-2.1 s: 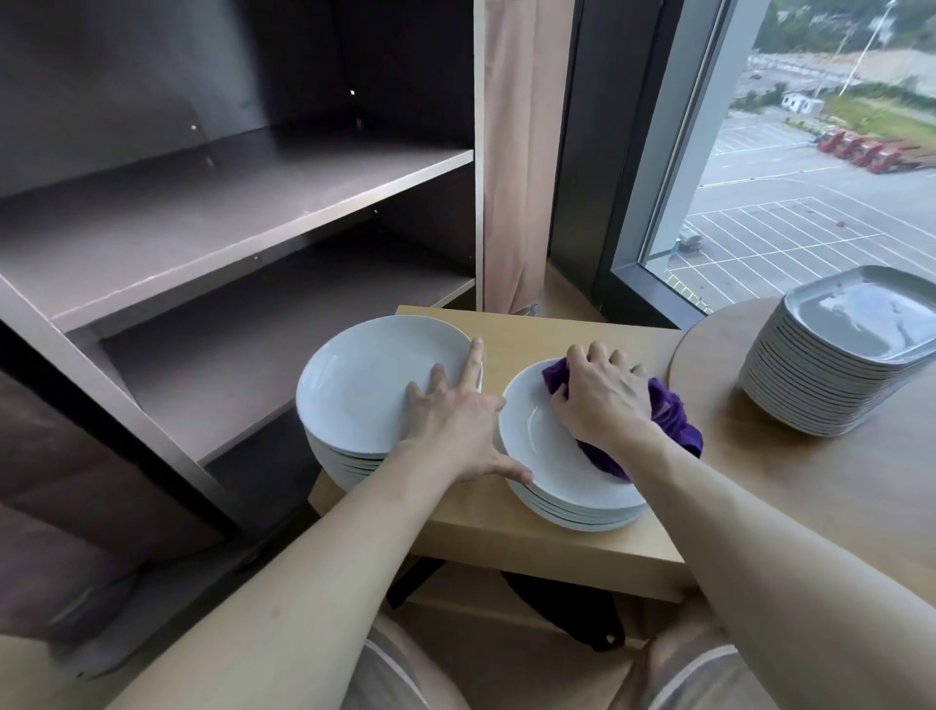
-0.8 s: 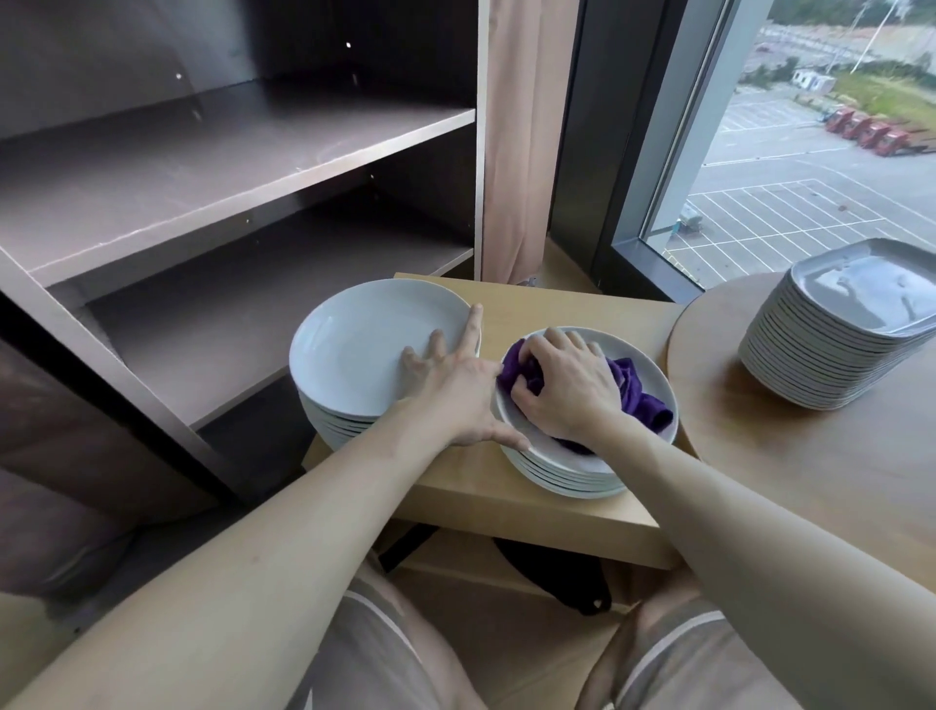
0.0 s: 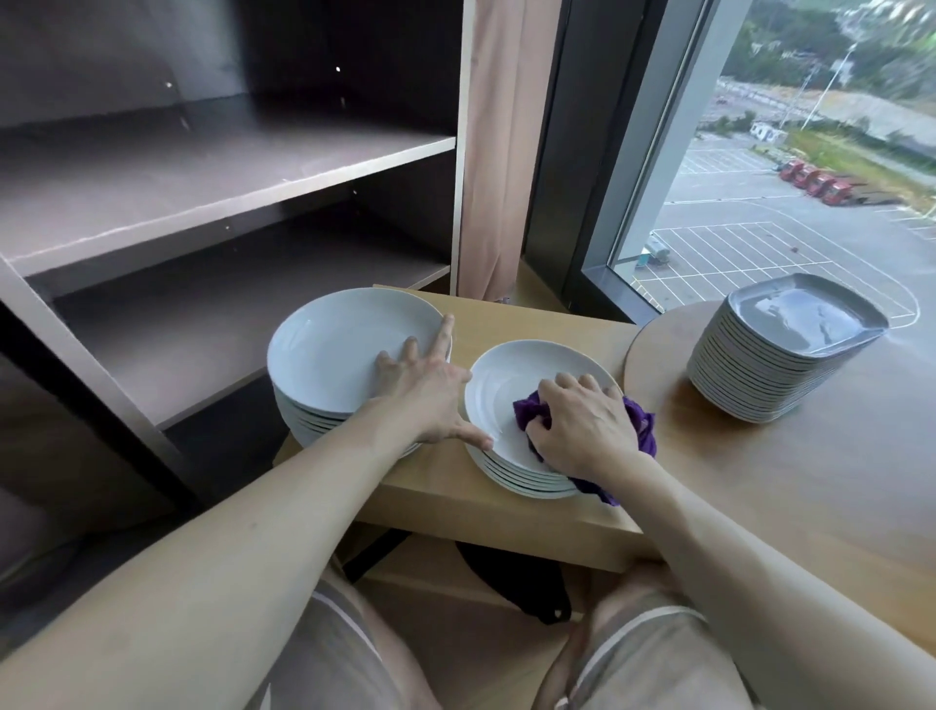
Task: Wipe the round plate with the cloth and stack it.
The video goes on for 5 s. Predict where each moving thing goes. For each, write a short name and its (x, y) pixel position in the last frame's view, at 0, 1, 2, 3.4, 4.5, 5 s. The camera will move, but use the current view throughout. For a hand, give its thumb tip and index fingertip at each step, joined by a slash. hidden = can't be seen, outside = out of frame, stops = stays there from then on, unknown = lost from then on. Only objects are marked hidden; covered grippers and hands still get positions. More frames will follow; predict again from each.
purple cloth: (597, 436) (607, 386) (556, 416) (579, 486) (592, 521) (594, 502)
round white plate: (543, 405) (543, 405) (543, 405) (543, 405) (549, 405) (548, 386)
left hand: (493, 446)/(468, 383) (491, 448)/(470, 383) (491, 446)/(471, 385) (493, 442)/(468, 353) (482, 431)/(496, 446) (515, 389)/(519, 408)
right hand: (537, 414)/(549, 417) (527, 361)/(543, 355) (482, 397)/(496, 396) (533, 449)/(557, 438) (575, 492)/(592, 482) (583, 471)/(603, 454)

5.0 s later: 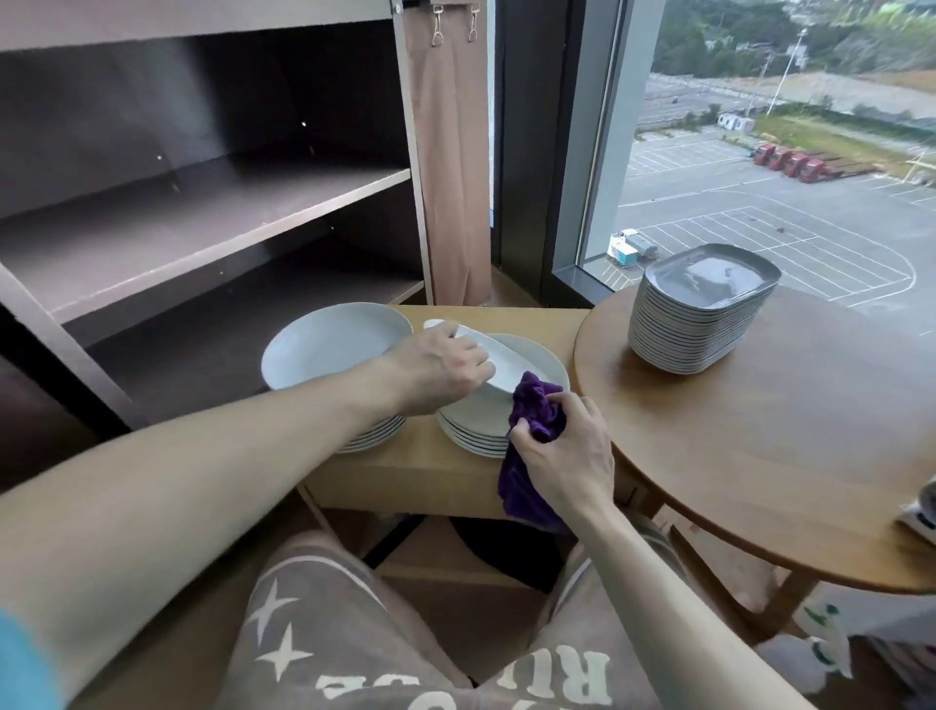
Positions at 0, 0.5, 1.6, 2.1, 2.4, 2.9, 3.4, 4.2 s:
purple cloth: (532, 444) (507, 442) (521, 409) (510, 398) (507, 405) (529, 369) (530, 417) (516, 372)
round white plate: (487, 357) (420, 293) (335, 347) stops
left hand: (452, 358)/(466, 378) (382, 330)/(397, 330) (353, 409)/(364, 373) (438, 428)/(432, 394) (448, 420)/(429, 394) (456, 412)/(430, 395) stops
right hand: (519, 419)/(537, 406) (496, 415)/(514, 401) (506, 384)/(521, 375) (487, 409)/(495, 394) (467, 414)/(459, 386) (488, 368)/(491, 358) (496, 410)/(504, 399) (466, 363)/(480, 343)

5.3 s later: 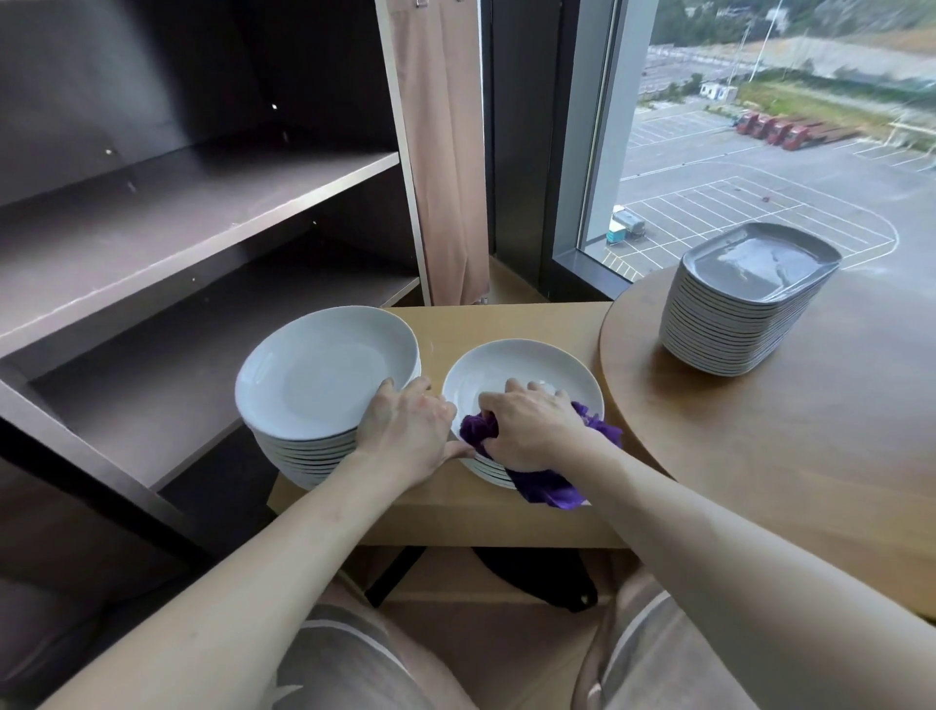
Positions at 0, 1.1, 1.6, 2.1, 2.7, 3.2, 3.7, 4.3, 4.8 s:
purple cloth: (547, 457) (592, 442) (527, 461) (532, 394) (564, 421) (553, 465) (595, 487) (604, 465) (585, 473)
round white plate: (524, 401) (524, 401) (524, 401) (524, 401) (524, 401) (524, 401) (526, 404) (509, 373) (374, 334)
left hand: (477, 438)/(438, 413) (474, 441)/(438, 417) (471, 436)/(447, 400) (473, 439)/(448, 411) (471, 444)/(441, 418) (462, 431)/(470, 442) (444, 467)/(461, 476) (460, 385)/(454, 412) (356, 397)/(368, 391)
right hand: (482, 433)/(491, 423) (540, 423)/(546, 410) (467, 434)/(483, 427) (469, 376)/(485, 361) (514, 402)/(534, 387) (520, 444)/(538, 433) (566, 471)/(576, 448) (577, 442)/(591, 421) (556, 458)/(567, 431)

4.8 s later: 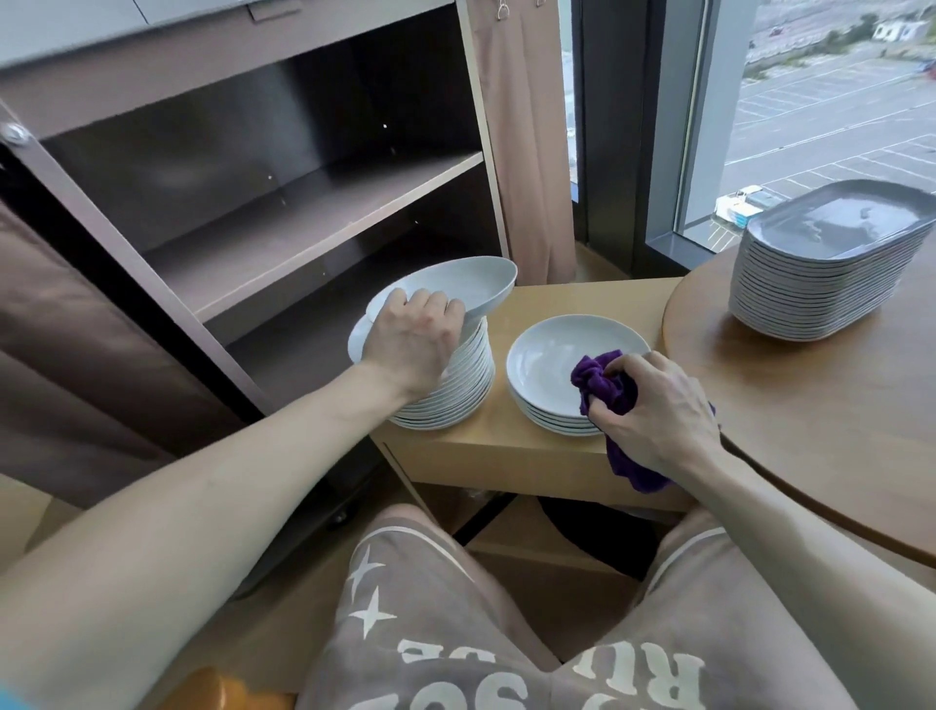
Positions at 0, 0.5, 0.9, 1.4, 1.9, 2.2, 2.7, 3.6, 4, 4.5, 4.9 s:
purple cloth: (617, 413) (613, 420) (613, 427) (628, 406) (630, 399) (636, 420) (597, 376) (664, 405) (617, 414) (602, 372) (656, 355)
round white plate: (442, 293) (413, 315) (411, 325) stops
left hand: (425, 335)/(435, 334) (398, 361)/(414, 353) (429, 364)/(425, 363) (557, 421)/(534, 367) (565, 410)/(520, 355) (564, 413)/(520, 346) (565, 408)/(522, 340) (573, 417)/(525, 350) stops
right hand: (590, 398)/(604, 378) (588, 405)/(601, 389) (582, 411)/(597, 395) (603, 387)/(613, 373) (581, 378)/(592, 369) (586, 392)/(595, 388) (543, 369)/(541, 360) (624, 394)/(626, 382) (563, 399)/(572, 389) (546, 359)/(552, 345) (601, 349)/(599, 333)

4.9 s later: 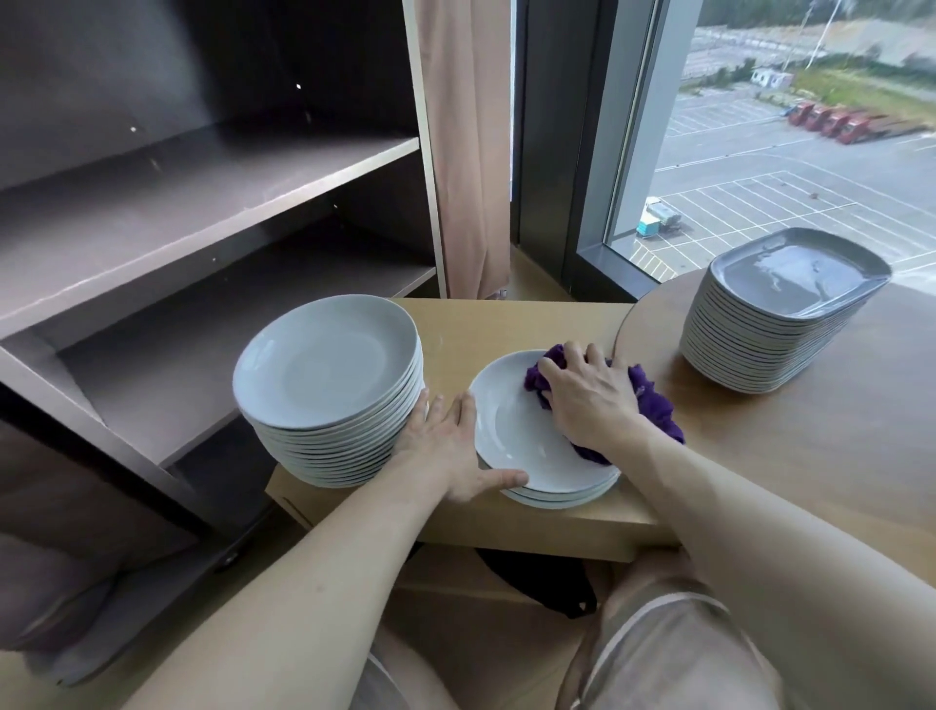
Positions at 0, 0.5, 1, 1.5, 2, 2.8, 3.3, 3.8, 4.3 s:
purple cloth: (611, 400) (591, 469) (555, 446) (587, 404) (618, 460) (558, 421) (618, 415) (594, 484) (570, 472)
right hand: (552, 390)/(550, 369) (535, 452)/(542, 445) (499, 437)/(496, 423) (531, 384)/(537, 375) (562, 439)/(572, 426) (493, 412)/(512, 396) (548, 392)/(565, 383) (540, 458)/(551, 434) (507, 444)/(522, 421)

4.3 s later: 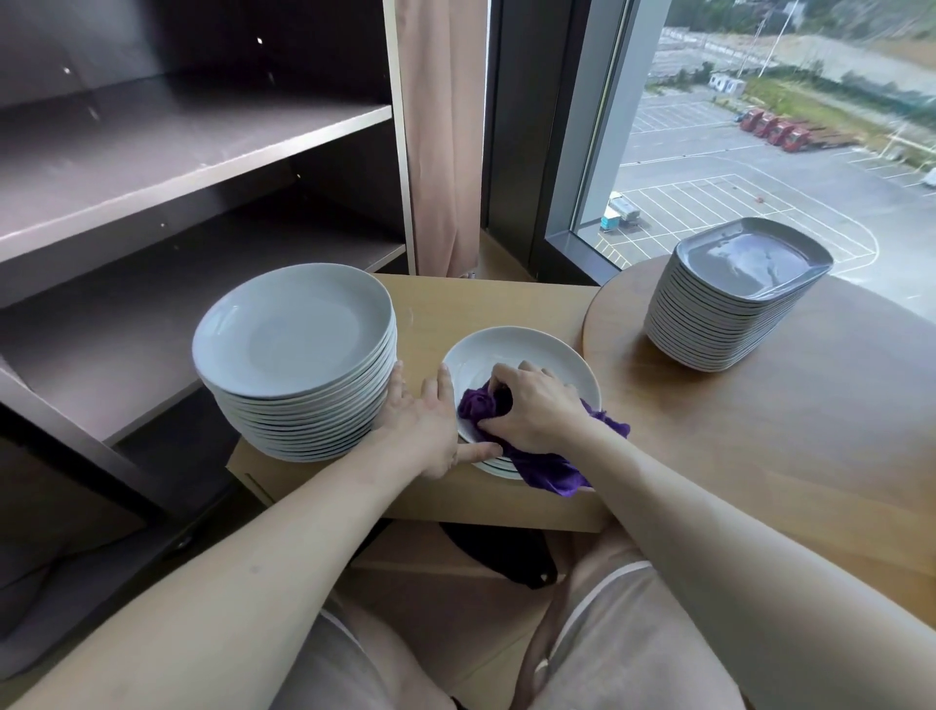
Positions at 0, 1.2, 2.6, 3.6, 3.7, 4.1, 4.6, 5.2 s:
purple cloth: (541, 445) (556, 442) (568, 439) (554, 461) (558, 459) (566, 457) (587, 428) (566, 402)
round white plate: (521, 394) (523, 396) (433, 275) (301, 322) (299, 324) stops
left hand: (504, 445)/(439, 363) (457, 476)/(463, 479) (403, 339)/(404, 366) (321, 367)/(317, 380) (327, 369)/(320, 377) (373, 385)/(334, 346) (511, 454)/(474, 347) (505, 463)/(463, 355)
right hand: (480, 418)/(496, 396) (540, 462)/(565, 399) (548, 440)/(573, 383) (538, 459)/(553, 407) (543, 456)/(558, 405) (549, 449)/(562, 417) (553, 416)/(557, 391) (491, 374)/(511, 358)

